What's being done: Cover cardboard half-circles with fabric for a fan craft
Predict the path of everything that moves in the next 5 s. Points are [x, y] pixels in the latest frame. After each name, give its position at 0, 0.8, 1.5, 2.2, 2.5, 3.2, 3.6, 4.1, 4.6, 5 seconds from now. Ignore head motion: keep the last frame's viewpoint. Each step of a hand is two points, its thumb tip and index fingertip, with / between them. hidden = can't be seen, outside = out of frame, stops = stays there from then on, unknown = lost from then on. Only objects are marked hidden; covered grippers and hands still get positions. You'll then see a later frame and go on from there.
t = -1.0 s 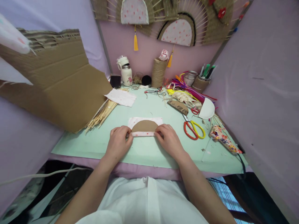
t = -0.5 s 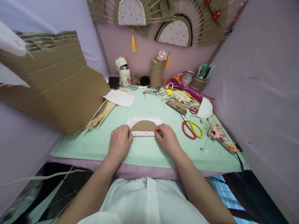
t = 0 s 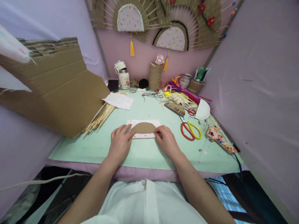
cardboard half-circle glued to dotted fabric: [144, 129] [143, 132] [143, 123] [143, 105] stops
cardboard half-circle with printed back: [175, 109] [175, 109] [175, 109] [175, 109] [175, 109] [176, 100] [181, 102] [167, 117] [150, 126] [147, 131]
white fabric piece with pink dots: [119, 101] [119, 101] [119, 101] [119, 100] [120, 99] [126, 88] [151, 105] [149, 132] [147, 140] [147, 140]
left hand: [130, 135]/[135, 133] [136, 124]/[134, 112] [136, 110]/[138, 111] [118, 107]/[121, 105] [117, 105]/[119, 105] [118, 77]/[119, 76] [145, 111]/[146, 110] [141, 131]/[139, 130] [143, 127]/[142, 122] [138, 129]/[140, 125]
right hand: [158, 133]/[155, 135] [162, 130]/[159, 129] [161, 131]/[158, 131] [163, 130]/[160, 130] [179, 119]/[177, 120] [181, 101]/[180, 103] [190, 103]/[185, 106] [175, 120]/[176, 119] [164, 129]/[169, 117] [156, 139]/[155, 127]

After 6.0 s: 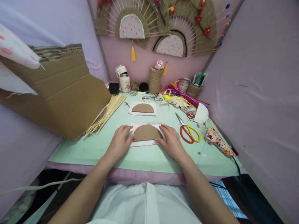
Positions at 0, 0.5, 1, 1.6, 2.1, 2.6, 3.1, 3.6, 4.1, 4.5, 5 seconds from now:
cardboard half-circle with printed back: [147, 133] [149, 132] [147, 132] [151, 132] [152, 131] [150, 124] [133, 112] [149, 131] [152, 140] stops
floral hot glue gun: [219, 142] [219, 142] [219, 142] [219, 142] [219, 142] [218, 136] [229, 131] [196, 128] [176, 130] [174, 129] [178, 130]
left hand: [132, 134]/[133, 127] [140, 133]/[144, 132] [145, 134]/[148, 135] [148, 140]/[148, 132] [149, 136]/[147, 135] [149, 131]/[144, 125] [125, 107]/[139, 106] [144, 129]/[154, 125] [148, 141]/[158, 135] stops
right hand: [157, 137]/[158, 127] [164, 131]/[160, 127] [149, 134]/[148, 123] [164, 120]/[160, 116] [212, 129]/[210, 127] [211, 142]/[217, 135] [222, 134]/[219, 134] [185, 134]/[178, 134] [167, 135]/[172, 148] [166, 134]/[175, 151] [169, 134]/[177, 150]

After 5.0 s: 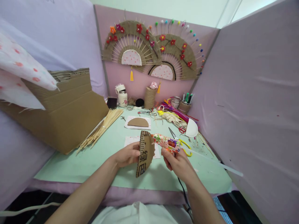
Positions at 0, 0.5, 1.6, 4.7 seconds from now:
cardboard half-circle with printed back: [145, 153] [144, 150] [138, 140] [143, 144]
floral hot glue gun: [167, 144] [168, 145] [162, 153] [158, 155]
left hand: [141, 155]/[152, 147] [137, 150]/[150, 142] [132, 141]/[144, 134] [140, 147]/[147, 137]
right hand: [162, 148]/[169, 164] [163, 149]/[170, 167] [159, 159]/[160, 164] [156, 161]/[155, 160]

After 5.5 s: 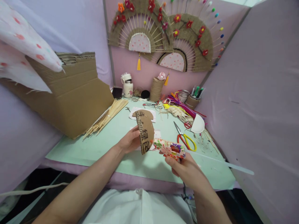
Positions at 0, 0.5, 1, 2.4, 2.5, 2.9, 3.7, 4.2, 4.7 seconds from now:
cardboard half-circle with printed back: [145, 131] [148, 139] [146, 136] [154, 135] [153, 135] [152, 137] stops
floral hot glue gun: [169, 149] hidden hidden [217, 151] stops
left hand: [141, 132]/[150, 126] [143, 139]/[153, 130] [143, 136]/[151, 127] [150, 140]/[149, 133] [150, 141]/[148, 133] [147, 142]/[148, 134] stops

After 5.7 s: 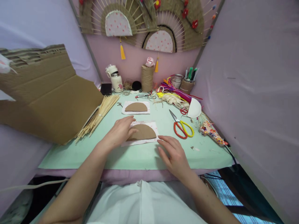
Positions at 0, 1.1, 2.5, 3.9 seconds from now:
cardboard half-circle with printed back: [142, 132] [140, 133] [139, 124] [140, 119]
white fabric piece with pink dots: [141, 141] [141, 141] [139, 128] [139, 123]
left hand: [138, 130]/[137, 123] [139, 133]/[145, 130] [124, 110]/[127, 114] [134, 118]/[136, 114]
right hand: [160, 148]/[156, 142] [143, 134]/[138, 135] [150, 109]/[151, 111] [146, 113]/[146, 111]

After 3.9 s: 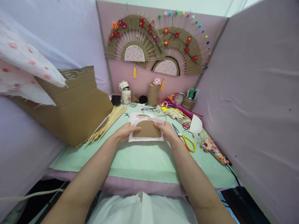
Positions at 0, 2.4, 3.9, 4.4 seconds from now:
cardboard half-circle with printed back: [147, 129] [150, 127] [151, 133] [153, 132]
left hand: [143, 128]/[143, 124] [149, 128]/[146, 121] [147, 134]/[149, 125] [152, 135]/[151, 122]
right hand: [153, 124]/[152, 123] [159, 116]/[152, 121] [170, 113]/[163, 108] [161, 116]/[157, 124]

